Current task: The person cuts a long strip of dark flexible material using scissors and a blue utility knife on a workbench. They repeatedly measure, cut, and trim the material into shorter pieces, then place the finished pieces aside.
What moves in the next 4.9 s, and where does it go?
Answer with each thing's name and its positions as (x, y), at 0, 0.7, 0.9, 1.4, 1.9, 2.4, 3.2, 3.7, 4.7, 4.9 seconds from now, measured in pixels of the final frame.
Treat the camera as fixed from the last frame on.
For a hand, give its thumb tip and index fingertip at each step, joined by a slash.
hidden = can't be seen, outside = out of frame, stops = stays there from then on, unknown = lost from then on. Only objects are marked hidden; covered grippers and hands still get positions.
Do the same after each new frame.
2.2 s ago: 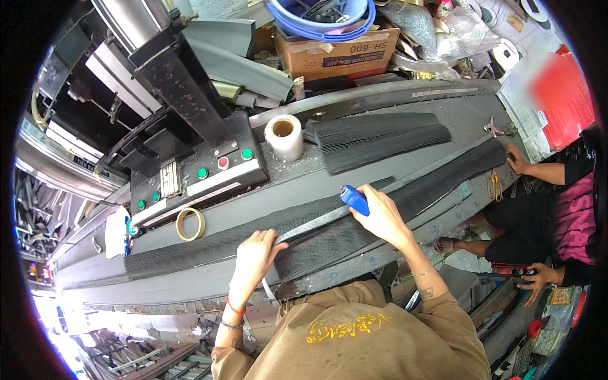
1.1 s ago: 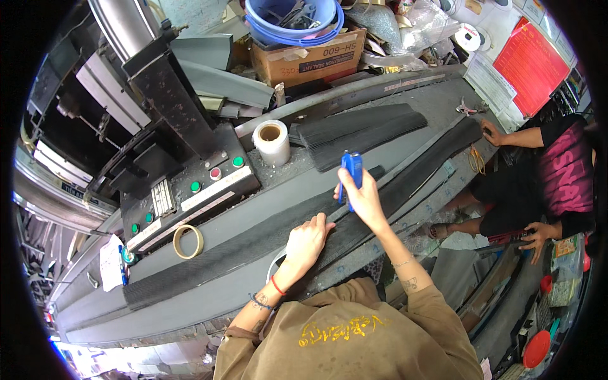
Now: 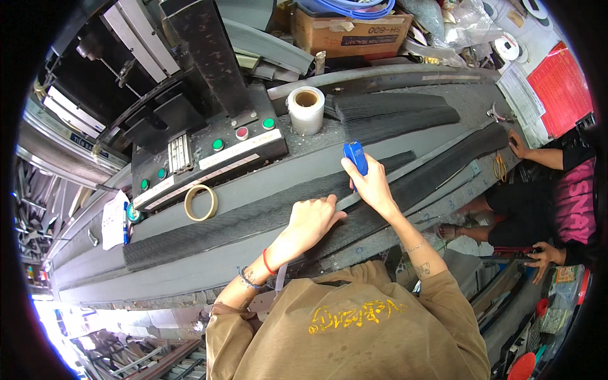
blue stapler: (355, 160) (353, 162) (342, 166) (339, 169) (336, 171) (334, 174) (317, 188) (312, 193) (315, 192) (320, 187)
thin gray flexible strip: (342, 204) (343, 206) (341, 209) (324, 218) (335, 212) (333, 215) (309, 234) (311, 236) (310, 235) (309, 228)
left hand: (347, 216)/(326, 208) (348, 213)/(333, 207) (348, 215)/(332, 207) (337, 230)/(321, 215) (339, 219)/(332, 211) (340, 221)/(332, 213) (317, 240)/(304, 234) (319, 240)/(311, 230) (320, 237)/(311, 228) (318, 233)/(307, 225)
right hand: (342, 159)/(349, 167) (341, 158)/(343, 169) (330, 167)/(336, 174) (326, 171)/(334, 181) (325, 173)/(330, 181) (322, 176)/(331, 184) (304, 188)/(309, 192) (302, 189)/(305, 199) (302, 192)/(306, 201) (307, 185)/(307, 191)

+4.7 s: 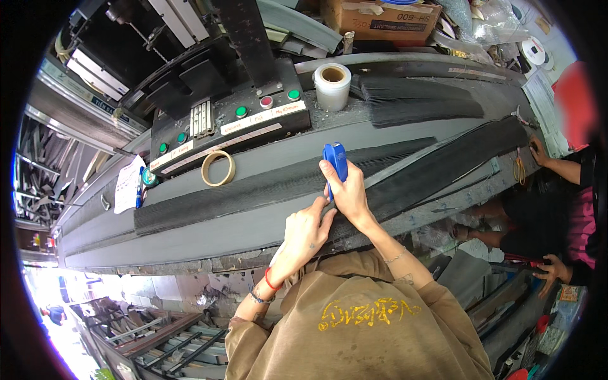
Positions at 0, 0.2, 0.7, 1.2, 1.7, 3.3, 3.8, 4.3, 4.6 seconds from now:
blue stapler: (335, 163) (340, 158) (399, 112) (424, 127) stops
yellow-handled scissors: (520, 167) (520, 167) (520, 167) (515, 165) (511, 186) (319, 221) (314, 217) (322, 226) (446, 191)
thin gray flexible strip: (326, 209) (325, 202) (297, 215) (289, 221) (281, 226) (297, 208) (293, 207) (232, 234) (320, 202)
left hand: (335, 212)/(327, 202) (334, 207)/(323, 199) (306, 208)/(297, 211) (290, 202)/(281, 204) (283, 220)/(281, 230) (297, 212)/(308, 210) (294, 210)/(303, 213) (249, 180)/(250, 186) (365, 232)/(353, 181)
right hand: (321, 162)/(324, 173) (327, 156)/(326, 163) (399, 123)/(407, 105) (505, 179)/(514, 169) (509, 179)/(508, 180) (334, 241)/(309, 219) (315, 228)/(315, 237) (321, 246)/(322, 224) (431, 203)/(441, 189)

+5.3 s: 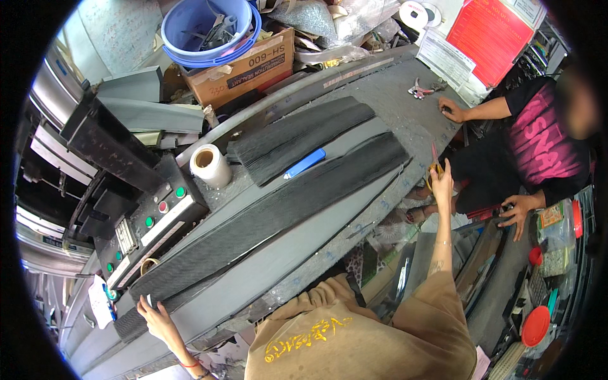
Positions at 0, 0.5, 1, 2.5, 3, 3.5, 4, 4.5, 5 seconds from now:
yellow-handled scissors: (436, 166) (426, 137) stops
long black pleated mesh with white label: (271, 214) (268, 227) (241, 230) (270, 249) (282, 251) (282, 246) (287, 242) (289, 241) (290, 236)
thin gray flexible strip: (150, 301) (220, 287) (302, 312) (203, 288) (296, 270) (307, 242) (310, 240) (354, 186) (316, 236)
left hand: (159, 302)/(144, 293) (220, 283)/(228, 290) (292, 303)/(295, 302) (215, 285)/(198, 280) (352, 223)/(349, 202) (355, 190)/(349, 178) (365, 190)/(353, 180) (367, 188)/(355, 185) (358, 181)/(351, 180)
right hand: (432, 171)/(446, 160) (352, 159)/(351, 140) (227, 260)/(200, 236) (357, 202)/(347, 193) (381, 196)/(365, 162) (381, 182)/(366, 161) (383, 172)/(375, 160) (390, 172)/(383, 161) (391, 157)/(385, 147)

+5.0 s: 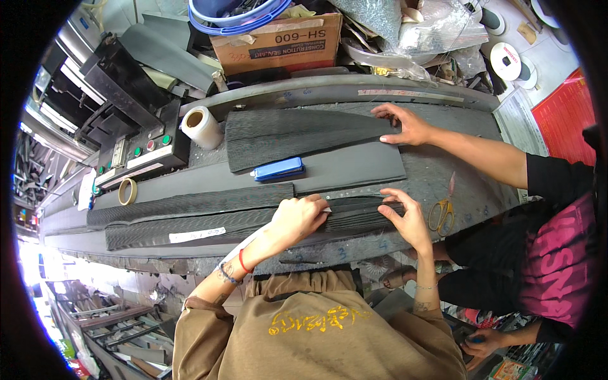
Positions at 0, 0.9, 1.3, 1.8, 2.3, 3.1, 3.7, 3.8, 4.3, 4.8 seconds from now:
long black pleated mesh with white label: (233, 226) (240, 229) (248, 229) (173, 102) (85, 282) (122, 264) (91, 253) (71, 244) (50, 237) (178, 218)
thin gray flexible strip: (249, 241) (261, 243) (203, 268) (160, 286) (134, 295) (132, 274) (181, 343) (190, 352) (192, 357) (138, 310)
left hand: (326, 214)/(322, 208) (345, 221)/(338, 207) (256, 253)/(243, 210) (107, 200)/(88, 180) unknown
right hand: (380, 209)/(383, 194) (385, 205)/(389, 192) (409, 215)/(417, 199) (411, 160)/(411, 148) (229, 288)/(196, 238) (176, 291)/(169, 264) (70, 270)/(63, 255) (56, 263)/(50, 253) (41, 252)/(51, 255) (168, 219)/(180, 219)

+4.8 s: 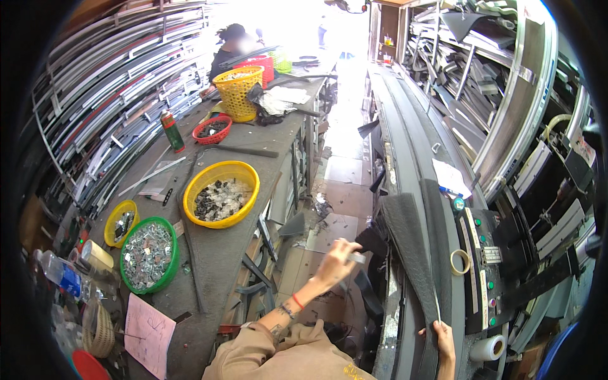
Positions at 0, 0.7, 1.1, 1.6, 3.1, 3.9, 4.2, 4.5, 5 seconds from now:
long black pleated mesh with white label: (427, 318) (421, 345) (424, 343) (420, 332) (409, 323) stops
thin gray flexible strip: (358, 258) (406, 273) (404, 284) (401, 335) (400, 352) (403, 345) (409, 347) (410, 346) (402, 344)
left hand: (358, 259)/(358, 249) (424, 305)/(435, 303) (420, 309)/(438, 304) (433, 371)/(449, 363) outside outside outside outside outside
right hand: (435, 320)/(429, 328) outside/(430, 378) outside outside outside outside outside outside outside

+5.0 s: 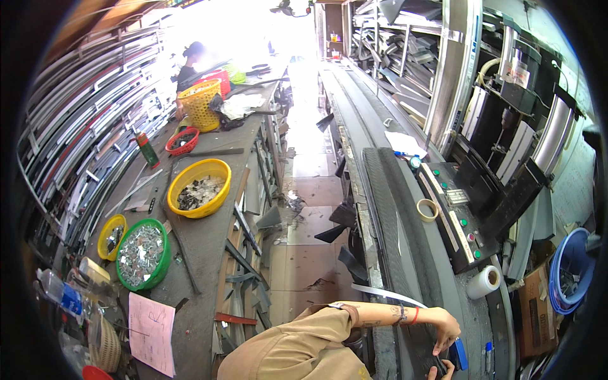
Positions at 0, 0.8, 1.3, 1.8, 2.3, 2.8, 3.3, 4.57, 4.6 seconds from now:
blue stapler: (459, 354) (459, 354) (459, 354) (459, 354) (459, 354) (459, 354) (459, 354) (475, 372) (475, 373)
long black pleated mesh with white label: (393, 271) (403, 272) (416, 278) (417, 278) (416, 277) (413, 270) (407, 264) stops
thin gray flexible strip: (394, 295) (402, 307) (409, 319) (446, 366) (447, 366) (440, 365) (434, 318) (418, 299) (419, 299)
left hand: (431, 355)/(437, 351) (435, 343)/(441, 342) (436, 364)/(442, 361) (443, 363)/(450, 358) (444, 364)/(447, 358) (436, 356)/(443, 351) (427, 305)/(428, 287) (429, 358)/(428, 350) (429, 358)/(429, 350)
right hand: (435, 366)/(443, 360) (437, 365)/(441, 361) (445, 367)/(443, 362) (444, 367)/(442, 361) (445, 367)/(439, 366) (444, 370)/(432, 374) (445, 371)/(434, 377) (476, 370)/(476, 372) (478, 372)/(477, 372)

